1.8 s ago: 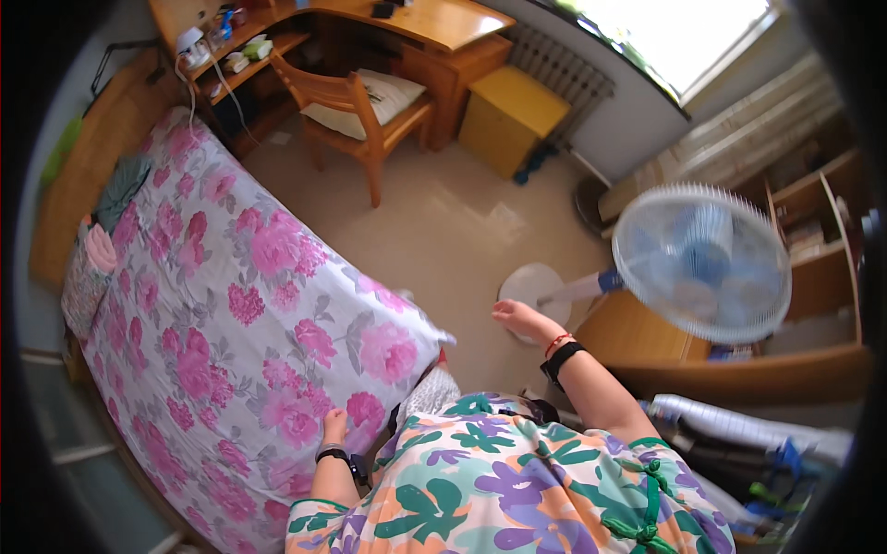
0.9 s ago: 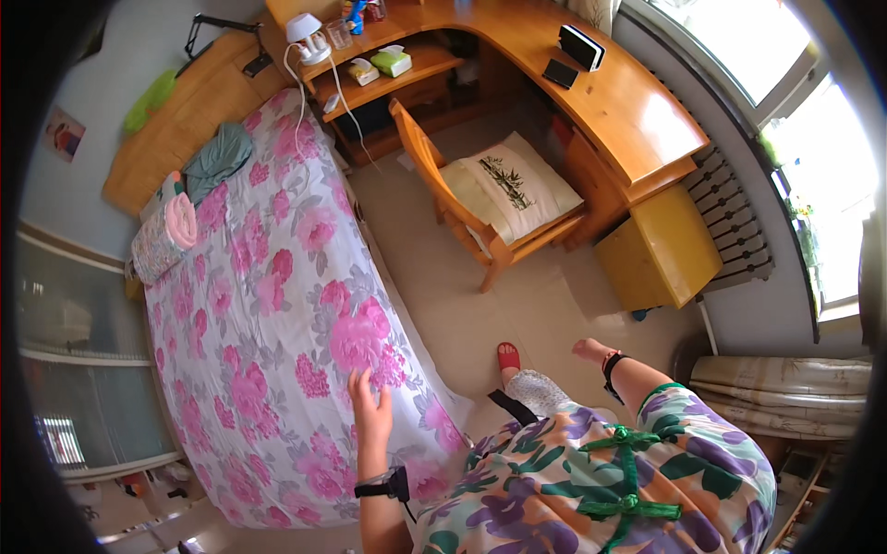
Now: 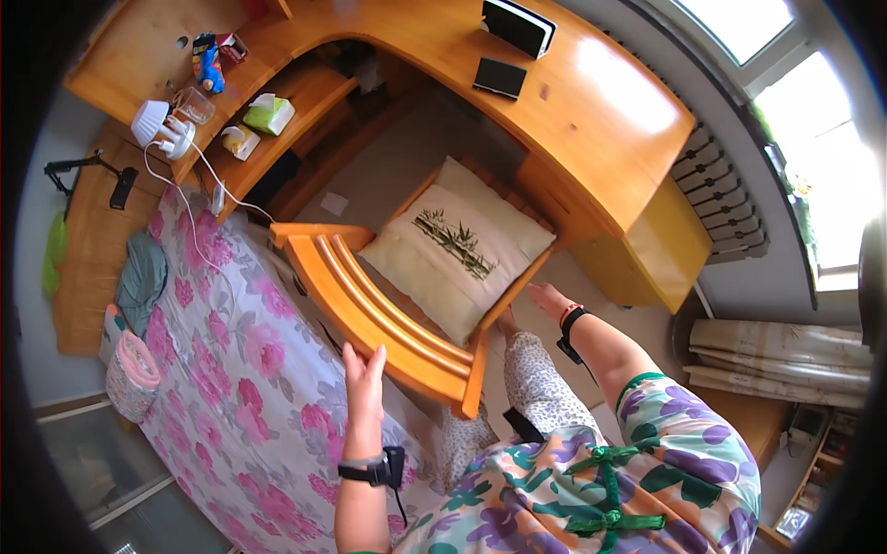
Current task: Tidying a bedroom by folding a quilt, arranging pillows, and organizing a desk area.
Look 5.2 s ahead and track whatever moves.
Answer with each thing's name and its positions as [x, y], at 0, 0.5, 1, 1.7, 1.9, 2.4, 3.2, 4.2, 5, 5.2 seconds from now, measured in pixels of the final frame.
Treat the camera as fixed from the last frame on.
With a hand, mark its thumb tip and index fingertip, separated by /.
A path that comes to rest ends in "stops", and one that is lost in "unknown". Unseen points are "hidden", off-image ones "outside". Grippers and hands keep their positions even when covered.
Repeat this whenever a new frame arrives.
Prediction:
wooden chair with bamboo-print cushion: [413, 277] [414, 288] [409, 272] [367, 213] [365, 214] [367, 214] [373, 160] [409, 100] stops
wooden pull-out keyboard tray: [277, 132] [277, 132] [277, 132] [277, 132] [277, 132] [277, 132] [277, 132] [277, 132] [277, 132] [289, 146]
left hand: [381, 346]/[360, 328] [385, 352]/[368, 344] [363, 332]/[350, 320] [309, 231]/[301, 224] [311, 237]/[301, 229] [321, 240]/[312, 232] [356, 158]/[349, 154] [301, 242]/[308, 244] [225, 221]/[214, 214] [231, 204]/[218, 194]
right hand: [531, 285]/[531, 291] [536, 272]/[529, 276] [533, 279]/[529, 277] [485, 215]/[483, 211] [488, 226]/[485, 215] [470, 234]/[466, 239] [491, 173]/[477, 174] [489, 267]/[492, 261] [292, 153]/[299, 162] [300, 150]/[298, 154]

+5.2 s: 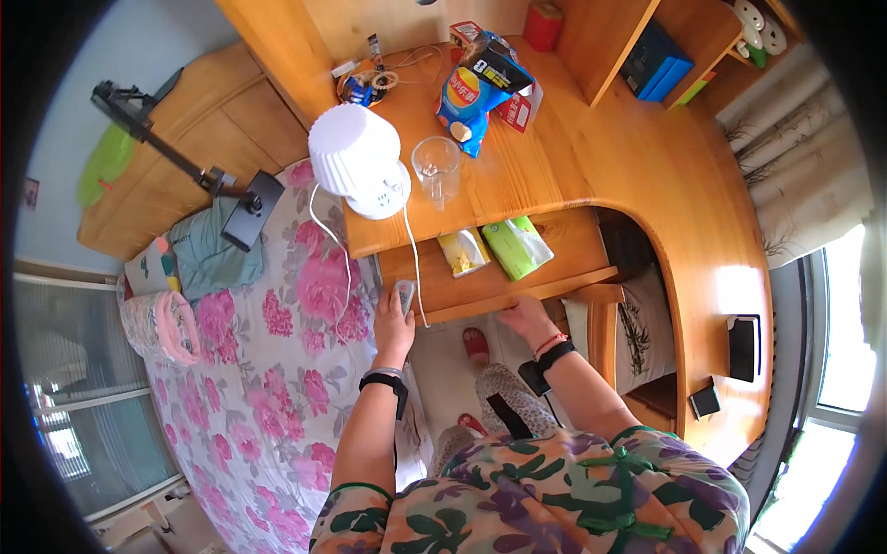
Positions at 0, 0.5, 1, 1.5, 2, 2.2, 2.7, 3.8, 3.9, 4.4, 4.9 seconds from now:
wooden pull-out keyboard tray: [496, 273] [494, 242] [454, 244] [454, 244] [454, 244] [454, 244] hidden hidden hidden hidden hidden
small white remote control: [403, 295] [388, 279] [368, 346] [351, 424] [322, 467] hidden hidden hidden hidden hidden hidden
long red snack box: [516, 100] [516, 100] [516, 100] [516, 100] [516, 100] [516, 100] [507, 97] [495, 62] [511, 65] [563, 57] [565, 72]
blue bag of potato chips: [475, 94] [475, 94] [475, 94] [475, 94] [475, 94] [475, 94] [475, 94] [478, 92] [477, 93] [475, 83] [503, 26]
left hand: [408, 313]/[394, 289] [395, 298]/[379, 277] [379, 358]/[359, 345] [365, 426]/[352, 422] [324, 459]/[323, 471] [329, 462]/[324, 466] [320, 374]/[316, 362] [481, 64]/[485, 57] [477, 60]/[478, 54] [474, 45]/[475, 46] outside
right hand: [510, 293]/[503, 291] [502, 261]/[495, 256] [501, 259]/[497, 256] [498, 294]/[496, 289] [502, 297]/[503, 287] [494, 279]/[495, 265] [503, 120]/[528, 110] [524, 99]/[544, 79] [536, 101]/[557, 84] [571, 93]/[592, 83] [550, 163]/[560, 152]

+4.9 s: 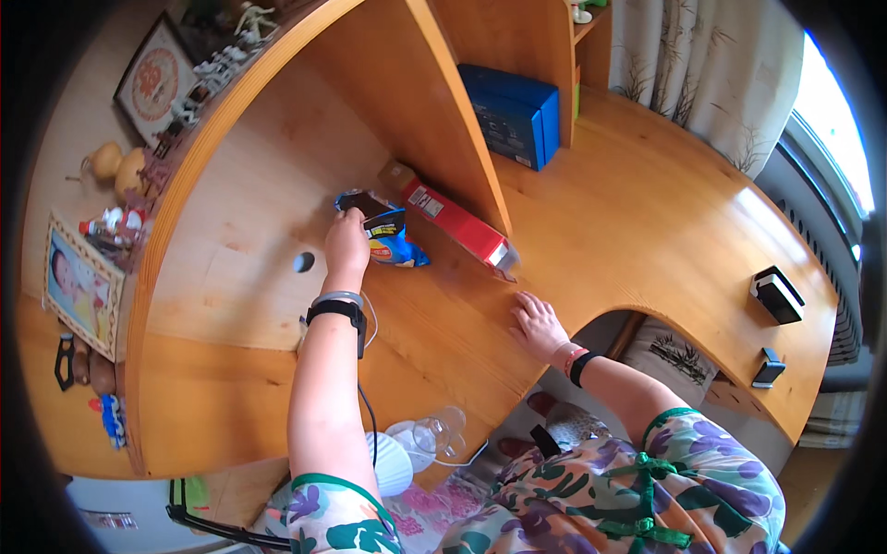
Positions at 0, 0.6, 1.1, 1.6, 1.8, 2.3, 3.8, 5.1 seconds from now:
clear glass mug: [443, 428] [443, 428] [443, 428] [433, 424] [438, 415] [430, 368] [383, 367] [383, 367]
white table lamp: [395, 458] [395, 458] [395, 458] [383, 457] [383, 454] [365, 421] [350, 421] [350, 421]
white charging cables: [457, 463] [457, 463] [457, 463] [457, 463] [457, 463] [457, 463] [453, 460] [424, 553]
left hand: [361, 222]/[361, 216] [345, 309]/[342, 288] [393, 552]/[383, 541] [436, 473]/[417, 460] [441, 462]/[417, 449] [420, 427]/[398, 417] [531, 550]/[528, 547] outside/[404, 552]
right hand: [515, 329]/[516, 309] [514, 323]/[515, 308] [488, 403]/[482, 394] [448, 433]/[456, 437] [461, 416]/[468, 420] [451, 371]/[461, 376] [466, 461]/[475, 456] [432, 506]/[435, 515]

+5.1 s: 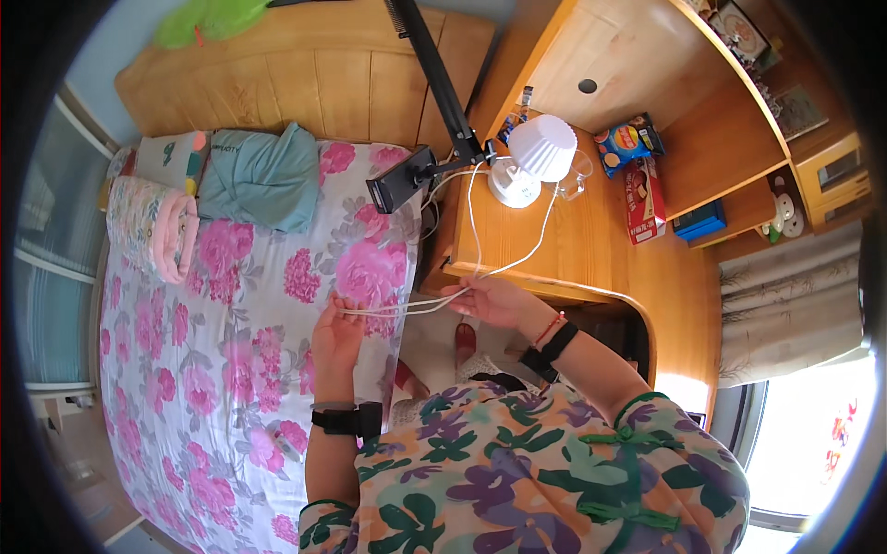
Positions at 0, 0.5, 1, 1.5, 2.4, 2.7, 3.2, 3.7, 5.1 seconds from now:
white charging cables: [416, 305] [418, 330] [408, 313] [503, 252] [538, 119] [482, 214] stops
gray-green pillow: [259, 179] [259, 179] [259, 179] [259, 179] [259, 179] [259, 179] [259, 179] [259, 179] [238, 186]
left hand: [331, 302]/[335, 294] [350, 321]/[356, 325] [371, 350]/[370, 351] [407, 290]/[400, 290] [474, 160]/[472, 159] [453, 208]/[437, 203] [372, 368]/[370, 366] [345, 445]/[346, 442] [378, 448]/[374, 448]
right hand: [469, 275]/[462, 285] [444, 317]/[436, 302] [432, 305]/[434, 291] [584, 247]/[582, 243] [588, 127]/[586, 116] [581, 172]/[583, 171] [489, 267]/[484, 272] [407, 319]/[406, 318] [258, 187]/[264, 190]

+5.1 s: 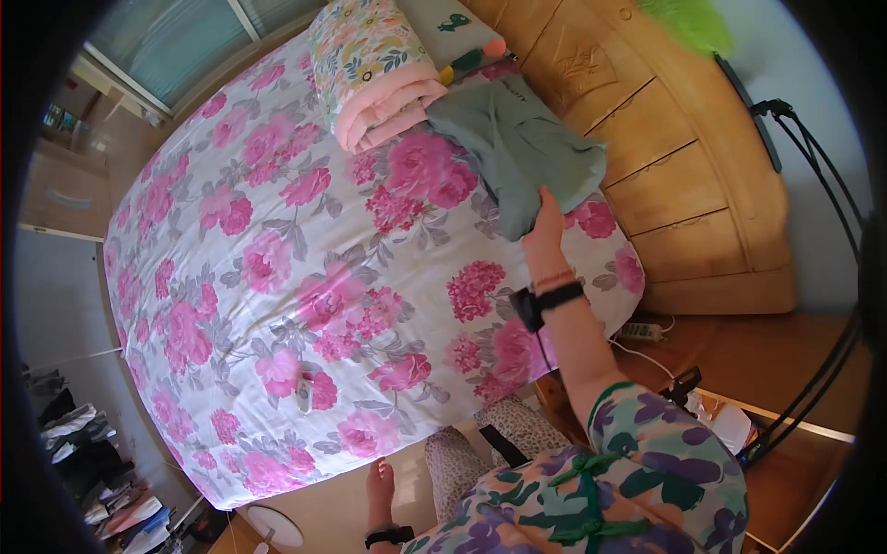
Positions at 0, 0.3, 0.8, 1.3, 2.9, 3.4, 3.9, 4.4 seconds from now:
gray-green pillow: [520, 150] [453, 286] [441, 297] [459, 296] [434, 300] [444, 304] [449, 310] [442, 313]
left hand: [388, 466]/[382, 459] [382, 444]/[379, 436] [393, 430]/[388, 421] [397, 367]/[382, 354] [385, 336]/[367, 322] [347, 303]/[331, 296] [337, 297]/[327, 289] [378, 272]/[371, 264]
right hand: [545, 186]/[540, 186] [424, 401]/[423, 402] [500, 340]/[508, 335] [498, 253]/[516, 246] [537, 253]/[547, 239] [510, 341]/[515, 335] [538, 368]/[540, 364] [507, 354]/[513, 349]

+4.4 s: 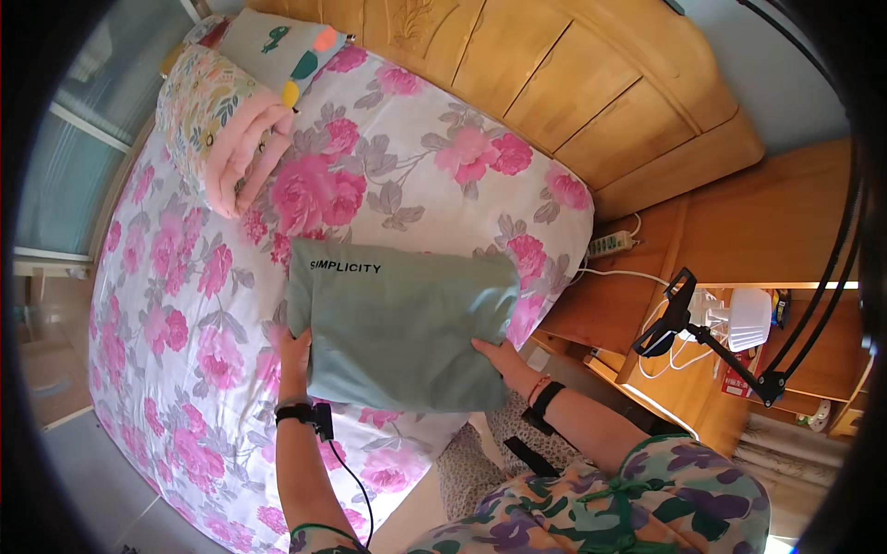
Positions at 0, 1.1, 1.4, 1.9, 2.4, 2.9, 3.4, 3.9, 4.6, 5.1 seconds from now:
gray-green pillow: [399, 325] [436, 150] stops
left hand: [313, 322]/[307, 316] [382, 488]/[378, 481] [385, 508]/[381, 502] [446, 538]/[441, 533] [472, 538]/[467, 534] outside outside outside outside outside
right hand: [477, 339]/[484, 329] [538, 381]/[540, 381] [530, 373]/[532, 377] [494, 376]/[494, 369] [397, 428]/[399, 419] [342, 435]/[334, 415] [322, 428]/[323, 413] [378, 393]/[368, 370] outside [318, 535]/[317, 533]

